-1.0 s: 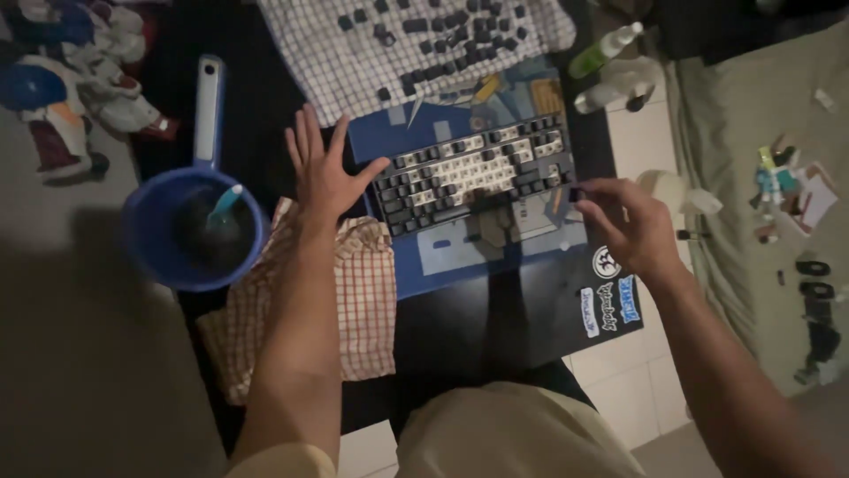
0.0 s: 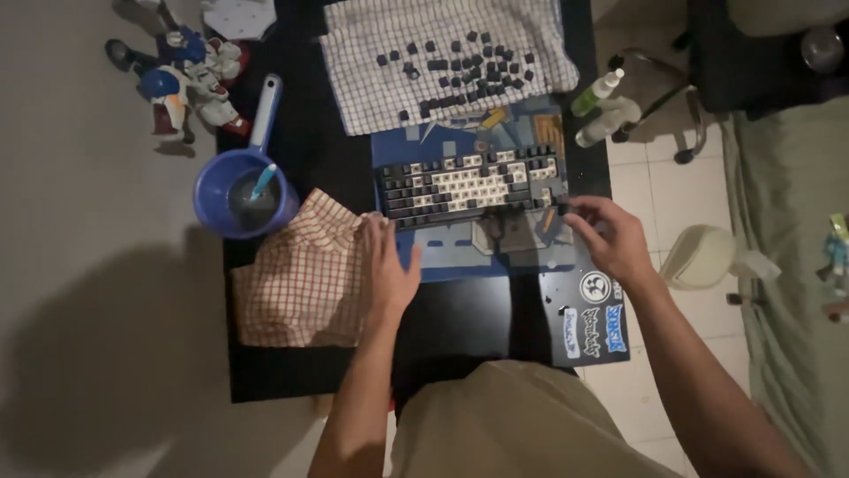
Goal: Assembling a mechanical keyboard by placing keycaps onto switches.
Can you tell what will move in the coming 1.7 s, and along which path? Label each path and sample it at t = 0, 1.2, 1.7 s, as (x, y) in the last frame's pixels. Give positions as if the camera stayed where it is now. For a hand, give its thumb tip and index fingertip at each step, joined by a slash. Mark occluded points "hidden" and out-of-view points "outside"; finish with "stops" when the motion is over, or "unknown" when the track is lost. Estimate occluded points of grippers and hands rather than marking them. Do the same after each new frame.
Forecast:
small dark keycap: (562, 208) (589, 210) (572, 210)
left hand: (416, 246)/(389, 220) (513, 204)/(491, 166) (503, 226)/(487, 188)
right hand: (567, 221)/(571, 203) (595, 220)/(596, 204) (576, 218)/(576, 204)

